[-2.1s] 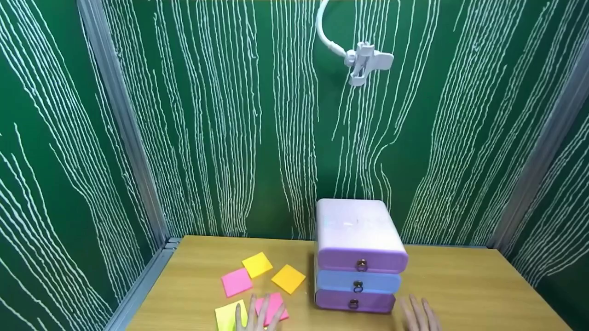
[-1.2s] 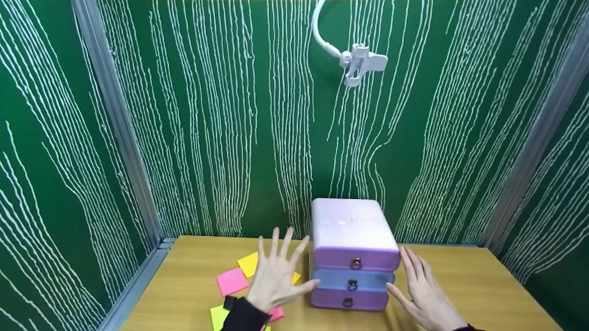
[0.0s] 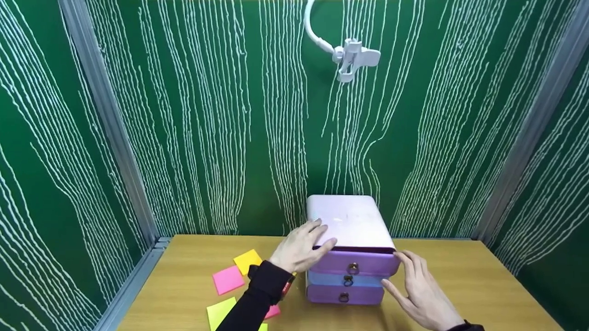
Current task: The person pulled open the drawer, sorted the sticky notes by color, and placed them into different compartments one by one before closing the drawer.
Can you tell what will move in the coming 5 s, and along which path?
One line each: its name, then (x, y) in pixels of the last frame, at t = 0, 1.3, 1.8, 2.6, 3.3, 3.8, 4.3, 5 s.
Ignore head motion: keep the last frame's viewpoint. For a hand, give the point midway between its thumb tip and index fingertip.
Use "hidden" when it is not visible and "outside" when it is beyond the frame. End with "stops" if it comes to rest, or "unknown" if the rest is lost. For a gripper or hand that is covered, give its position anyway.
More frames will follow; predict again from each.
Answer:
purple drawer with ring pull: (353, 264) (358, 291) stops
yellow sticky note pad: (262, 327) (262, 327) (262, 327) outside (257, 320) (304, 260) (341, 262) (338, 276)
left hand: (342, 232) (342, 232) (308, 238) outside (270, 318) (312, 262) (349, 264) (308, 261)
right hand: (401, 265) (416, 291) stops

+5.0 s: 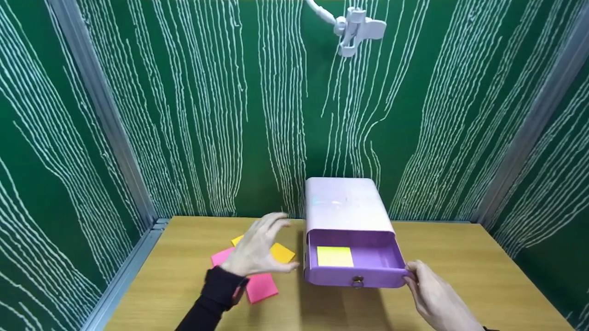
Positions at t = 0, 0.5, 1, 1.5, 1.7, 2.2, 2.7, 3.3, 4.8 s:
yellow sticky note pad: (208, 308) (208, 308) (213, 305) (223, 307) (227, 300) (256, 276) (302, 246) (337, 250) (327, 251)
left hand: (305, 243) (244, 279) (239, 293) (243, 296) (247, 289) (271, 265) (309, 238) (344, 243) (265, 287)

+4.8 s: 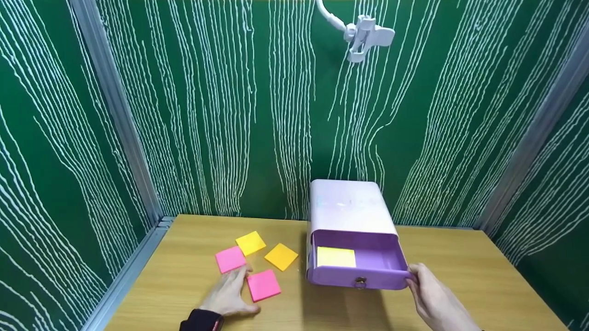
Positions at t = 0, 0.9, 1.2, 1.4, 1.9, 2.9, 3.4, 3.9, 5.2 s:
purple drawer with ring pull: (361, 277) (358, 257) (355, 246) (353, 240) stops
blue drawer with ring pull: hidden (348, 263) (348, 263) (348, 263) (348, 263) (349, 259) (349, 260) (349, 260) (354, 294)
right hand: (418, 276) (414, 249) (412, 237) (411, 232) (401, 253) (396, 268) (395, 270) (393, 268) (408, 294)

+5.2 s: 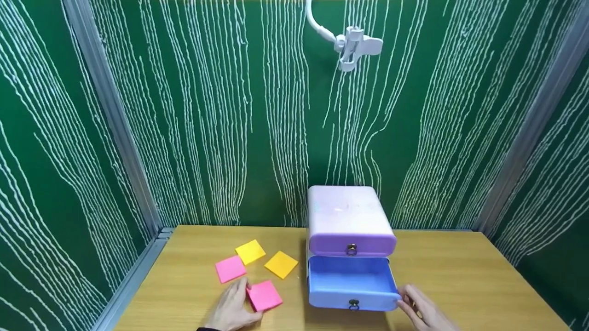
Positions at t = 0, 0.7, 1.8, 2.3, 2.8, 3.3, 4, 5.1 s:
pink sticky note pad: (264, 296) (280, 287) (347, 277) (346, 294) stops
pink sticky note pad: (230, 268) (230, 268) (230, 268) (230, 268) (230, 268) (234, 269) (240, 277) (341, 281)
left hand: (270, 298) (289, 283) (354, 278) (343, 287) (280, 263) (251, 272) (256, 268) (357, 272)

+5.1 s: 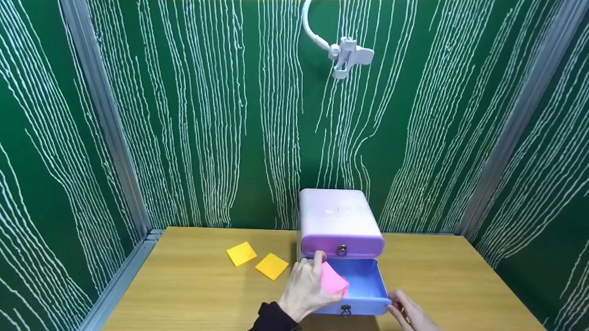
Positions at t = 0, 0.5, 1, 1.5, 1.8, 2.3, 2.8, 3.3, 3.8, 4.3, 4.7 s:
blue drawer with ring pull: (347, 305) (347, 305) (346, 305) (346, 305) (346, 305) (343, 285) (338, 267) stops
purple drawer with ring pull: hidden hidden hidden hidden hidden (335, 288) (335, 288) (334, 282) (334, 289) (336, 301) (339, 312)
orange sticky note pad: (271, 267) (271, 267) (271, 267) (271, 267) (271, 267) (271, 267) (275, 261) (276, 267) (275, 274) (273, 279) (273, 283)
left hand: (346, 272) (346, 270) (323, 264) (289, 261) (267, 268) (276, 269) (283, 263) (284, 269) (283, 274) (280, 278) (281, 280)
right hand: (398, 302) (399, 303) (398, 303) (398, 302) (397, 300) (394, 283) (388, 268) (378, 282) (379, 288) (382, 298) (387, 308)

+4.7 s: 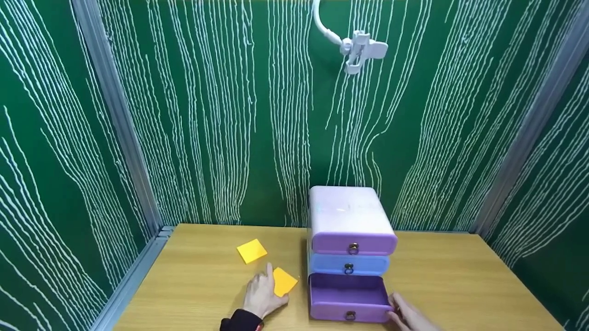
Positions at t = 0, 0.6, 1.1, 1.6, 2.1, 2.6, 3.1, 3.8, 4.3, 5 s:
purple drawer with ring pull: (351, 311) (354, 325) (355, 329) stops
orange sticky note pad: (283, 281) (296, 280) (332, 288) (336, 311) stops
orange sticky note pad: (251, 251) (251, 251) (251, 251) (251, 251) (251, 251) (250, 253) (260, 257) (276, 265) (309, 278) (354, 302)
left hand: (291, 278) (304, 278) (338, 289) (351, 295) (306, 272) (267, 263) unknown
right hand: (400, 308) (405, 322) (406, 329) stops

